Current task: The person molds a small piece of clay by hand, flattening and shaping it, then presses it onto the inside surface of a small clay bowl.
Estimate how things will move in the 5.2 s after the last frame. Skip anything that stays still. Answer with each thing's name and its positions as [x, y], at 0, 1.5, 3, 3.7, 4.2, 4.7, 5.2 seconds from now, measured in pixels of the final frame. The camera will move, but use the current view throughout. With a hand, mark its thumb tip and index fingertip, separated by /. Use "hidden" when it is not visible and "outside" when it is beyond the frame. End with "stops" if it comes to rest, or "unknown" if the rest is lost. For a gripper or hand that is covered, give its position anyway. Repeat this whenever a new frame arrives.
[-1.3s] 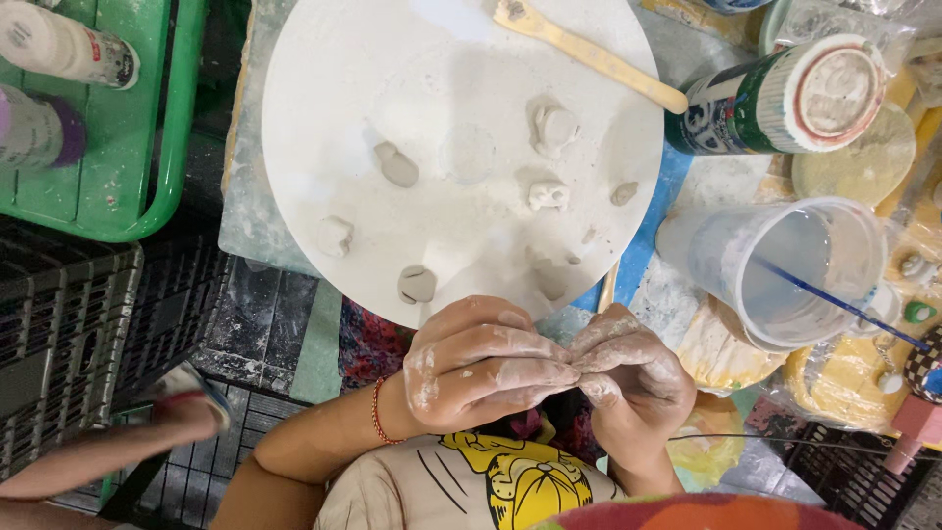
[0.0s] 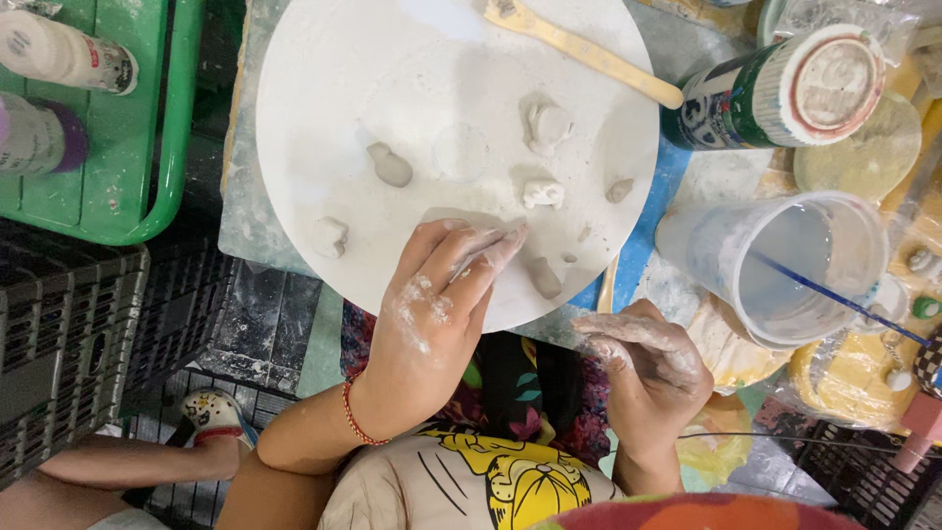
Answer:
small piece of clay: [580, 333] hidden [544, 348] [535, 374] [576, 352] hidden hidden
left hand: [487, 281]/[519, 227] [455, 215]/[583, 177] [521, 367]/[527, 338] [504, 385]/[503, 361] [495, 305]/[505, 276] [556, 284]/[564, 260] [552, 277]/[554, 260]
right hand: [595, 338]/[614, 329] [575, 350]/[610, 350] [551, 350]/[571, 355] [550, 379]/[560, 377] [572, 358]/[592, 351] [588, 356]/[613, 347] [594, 346]/[624, 346]

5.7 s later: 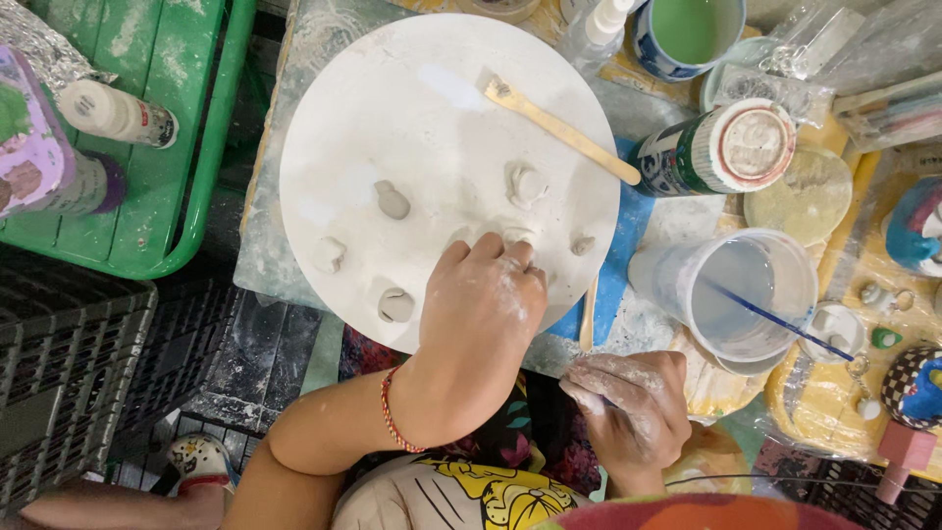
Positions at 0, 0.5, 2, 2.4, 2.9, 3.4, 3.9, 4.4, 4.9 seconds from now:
small piece of clay: hidden [568, 380] [573, 383] [547, 373] [509, 358] [487, 389] [488, 377] [496, 383] [503, 398]
left hand: [517, 311]/[519, 305] [594, 346]/[612, 290] [522, 298]/[595, 309] [517, 298]/[595, 306] [493, 288]/[604, 306] [440, 249]/[553, 242] [440, 250]/[573, 247] [436, 253]/[584, 246] [428, 261]/[584, 244]
right hand: [560, 373]/[585, 367] [558, 380]/[579, 376] [593, 390]/[598, 387] [566, 404]/[591, 400] [530, 383]/[529, 371] [496, 477]/[513, 390] [499, 471]/[516, 384] [532, 453]/[525, 378] [539, 487]/[526, 397]

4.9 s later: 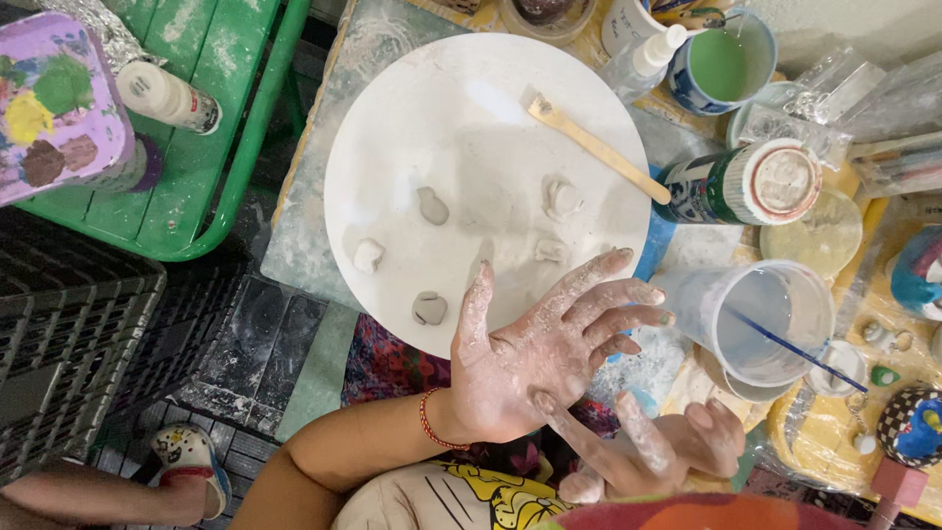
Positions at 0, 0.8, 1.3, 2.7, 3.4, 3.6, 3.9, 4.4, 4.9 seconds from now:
small piece of clay: [539, 397] [529, 392] [548, 403] [625, 431] [577, 341] [574, 338] [571, 337] [556, 341] hidden
oblong gray clay lump: hidden hidden hidden [549, 317] [550, 327] [553, 330] [555, 329] [552, 343] [557, 348]
left hand: [478, 260]/[628, 255] [479, 268]/[623, 263] [484, 264]/[627, 259] [569, 427]/[587, 383] [541, 348]/[558, 296] [546, 348]/[561, 299] [550, 351]/[560, 301] [546, 356]/[561, 306] [550, 359]/[562, 311]
right hand: [566, 487]/[555, 400] [541, 472]/[546, 400] [553, 406]/[575, 389] [614, 417]/[637, 425] [582, 355]/[591, 343] [581, 356]/[588, 340] [579, 352]/[592, 339] [562, 353]/[576, 342] [558, 353]/[577, 345]

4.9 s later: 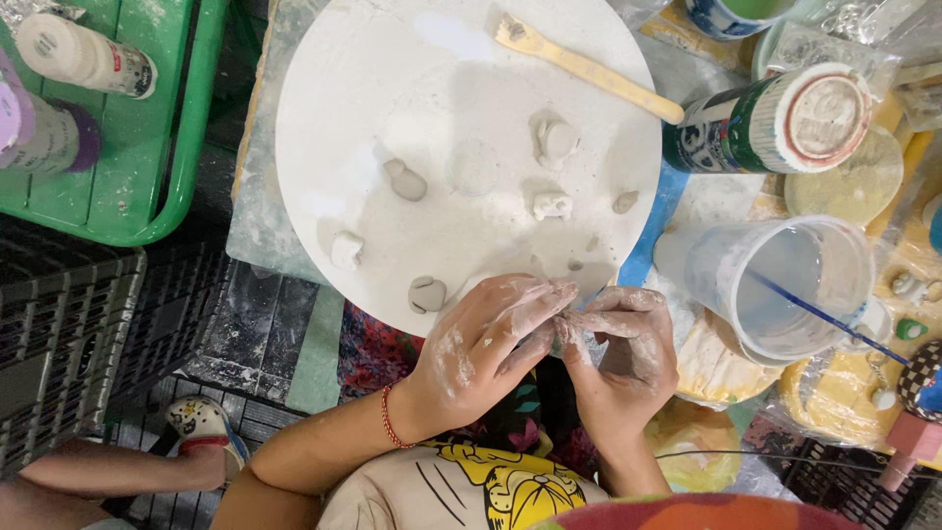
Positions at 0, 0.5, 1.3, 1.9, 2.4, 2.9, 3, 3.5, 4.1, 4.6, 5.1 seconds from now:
oblong gray clay lump: [559, 327] [563, 327] [581, 330] [588, 337] [590, 344] [591, 347] [594, 352] [599, 352] [599, 351] [598, 346] [596, 336]
left hand: [552, 338]/[564, 289] [556, 335]/[563, 289] [567, 349]/[572, 310] [568, 370]/[580, 313] [560, 359]/[567, 312] [566, 359]/[568, 323] [569, 368]/[574, 334] [573, 370]/[576, 345] [570, 366]/[575, 334] [575, 353]/[585, 325] [580, 363]/[584, 310]
right hand: [562, 327]/[583, 320] [565, 329]/[587, 323] [574, 347]/[606, 312] [588, 351]/[618, 324] [600, 362]/[621, 330] [596, 366]/[617, 338] [596, 369]/[619, 339] [595, 374]/[640, 330] [595, 373]/[642, 327] [594, 372]/[645, 321] [600, 362]/[641, 321]

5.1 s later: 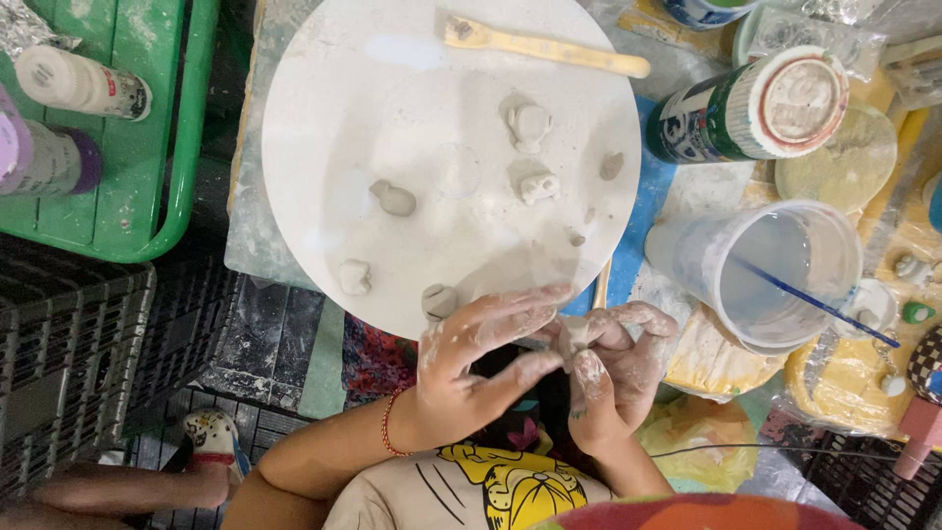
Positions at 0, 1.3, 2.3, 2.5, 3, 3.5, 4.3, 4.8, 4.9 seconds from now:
small piece of clay: hidden hidden hidden [566, 268] [578, 284] [585, 282] [592, 270] [587, 353] [587, 379]
oblong gray clay lump: [577, 333] [520, 298] [548, 287] stops
left hand: [554, 360]/[550, 307] [509, 323]/[518, 272] [476, 315]/[490, 265] [529, 322]/[530, 264] [542, 309]/[565, 279] [550, 304]/[565, 273] [539, 277]/[557, 253] [572, 409]/[588, 373] [577, 416]/[590, 393]
right hand: [583, 359]/[622, 317] [591, 261]/[601, 245] [585, 262]/[587, 244] [580, 276]/[586, 263] [590, 290]/[583, 276] [598, 291]/[604, 280] [614, 277]/[597, 265] [589, 350]/[584, 357] [590, 367]/[582, 368]

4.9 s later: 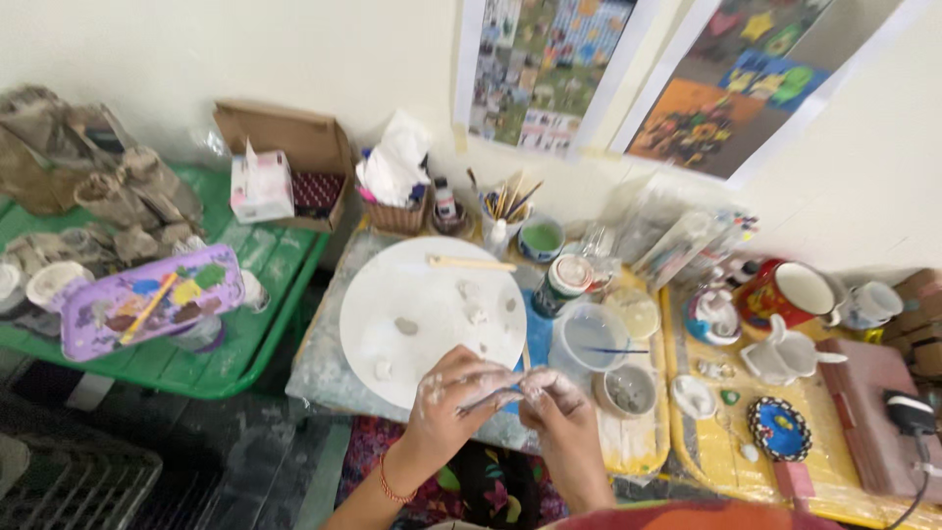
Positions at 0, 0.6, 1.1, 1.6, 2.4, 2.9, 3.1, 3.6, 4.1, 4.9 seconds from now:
small piece of clay: [523, 386] [550, 395] [567, 398] [581, 389] [614, 396] [715, 382] [716, 374] [706, 352] hidden hidden
small gray clay bowl: [627, 390] [627, 390] [627, 390] [627, 390] [627, 390] [627, 390] [627, 390] [741, 374] [726, 381] [714, 363]
left hand: [512, 399]/[512, 376] [530, 404]/[536, 394] [543, 435]/[553, 418] [515, 413]/[575, 399] [548, 394]/[579, 384] [673, 421]/[690, 407] [671, 390]/[679, 376] [674, 372]/[695, 337] [662, 377]/[666, 370] [661, 376]/[686, 364]
right hand: [532, 389]/[527, 391] [566, 408]/[551, 395] [566, 401]/[563, 395] [593, 390]/[602, 386] [617, 397]/[632, 397] [723, 390]/[732, 396] [719, 378]/[733, 371] [701, 355]/[707, 336] [694, 386]/[699, 354] [682, 389]/[690, 373]

